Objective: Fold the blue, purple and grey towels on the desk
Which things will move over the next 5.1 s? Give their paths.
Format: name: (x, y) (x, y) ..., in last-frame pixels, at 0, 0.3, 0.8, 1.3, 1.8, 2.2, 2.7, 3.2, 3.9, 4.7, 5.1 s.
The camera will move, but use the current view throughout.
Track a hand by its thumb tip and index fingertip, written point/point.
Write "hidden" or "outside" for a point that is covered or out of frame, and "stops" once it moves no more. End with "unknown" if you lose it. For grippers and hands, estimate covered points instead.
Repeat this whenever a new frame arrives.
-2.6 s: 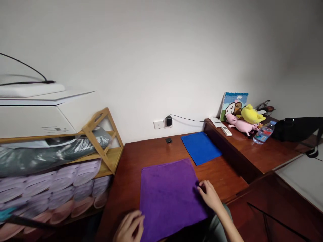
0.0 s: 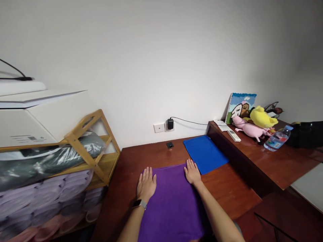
left hand: (154, 175)/(150, 168) (166, 189)/(164, 177) (150, 201)/(147, 189) (151, 205)/(148, 193) (164, 231)/(164, 213) (148, 241)/(147, 219) (149, 232)/(148, 212) (164, 183)/(162, 174) (161, 180)/(160, 170) (156, 207)/(153, 193) (130, 213)/(132, 201)
right hand: (184, 168)/(187, 160) (173, 183)/(174, 172) (192, 184)/(192, 174) (185, 193)/(184, 181) (170, 223)/(170, 205) (194, 217)/(193, 200) (193, 208)/(194, 193) (174, 179)/(176, 169) (164, 180)/(165, 170) (173, 201)/(173, 187) (209, 189)/(204, 185)

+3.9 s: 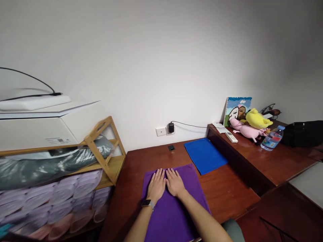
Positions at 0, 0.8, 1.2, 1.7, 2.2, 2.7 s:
purple towel: (173, 202) (173, 202) (173, 202) (170, 201) (170, 196) (199, 172)
left hand: (164, 179)/(163, 171) (159, 205)/(156, 192) (135, 209)/(138, 199) unknown
right hand: (166, 179)/(167, 171) (174, 199)/(174, 186) (208, 187)/(205, 185) (190, 162)/(189, 169) (189, 162)/(190, 168) (218, 143)/(218, 146)

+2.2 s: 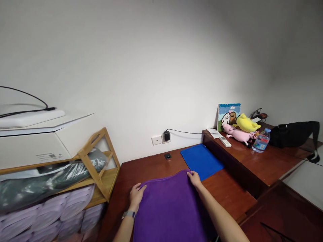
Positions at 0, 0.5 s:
purple towel: (169, 208) (197, 179)
left hand: (144, 185)/(141, 183) (173, 159)/(168, 155)
right hand: (186, 170)/(188, 176) (214, 148)/(213, 151)

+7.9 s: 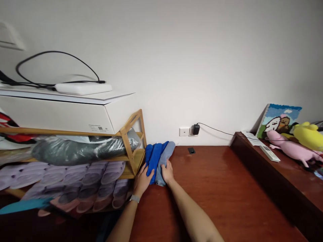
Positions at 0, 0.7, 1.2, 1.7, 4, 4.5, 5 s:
left hand: (152, 171)/(151, 166) (154, 178)/(150, 170) (153, 175)/(152, 176) (157, 165)/(153, 163) unknown
right hand: (162, 165)/(166, 159) (170, 165)/(174, 158) (180, 197)/(176, 198) (181, 196)/(179, 199) outside (279, 231)/(274, 223) (244, 208)/(241, 198)

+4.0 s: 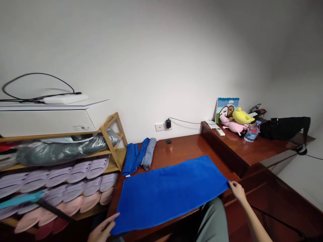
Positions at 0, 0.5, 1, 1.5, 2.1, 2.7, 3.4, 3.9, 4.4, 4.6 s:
bundle of rolled blue and grey towels: (139, 156) (139, 156) (140, 154) (146, 153) (146, 149) stops
right hand: (228, 181)/(230, 187) (221, 178)/(221, 175) (203, 172)/(203, 167) (203, 172)/(203, 168) (203, 173)/(203, 168) (203, 172)/(203, 168) (203, 175)/(202, 168) (196, 170)/(195, 164) (167, 174)/(165, 167) (135, 182)/(136, 174)

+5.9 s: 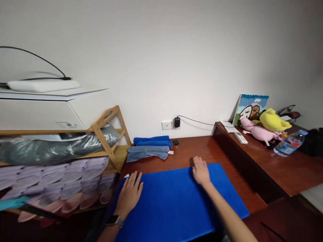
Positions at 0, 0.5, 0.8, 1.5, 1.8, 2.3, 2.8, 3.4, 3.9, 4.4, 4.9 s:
left hand: (143, 183)/(142, 173) (145, 182)/(143, 171) (146, 181)/(143, 171) (138, 211)/(140, 196) (139, 210)/(140, 195) (125, 225)/(128, 208) (128, 229)/(130, 211) (134, 207)/(134, 194) (142, 185)/(139, 175) (140, 184)/(136, 174) (148, 206)/(150, 191)
right hand: (194, 167)/(194, 158) (198, 168)/(200, 161) (215, 165)/(218, 160) (161, 200)/(164, 186) (213, 188)/(215, 178) (218, 193)/(219, 183) (193, 192)/(193, 181) (178, 197)/(180, 185) (178, 174)/(180, 166) (218, 168)/(222, 164) (164, 205)/(163, 189)

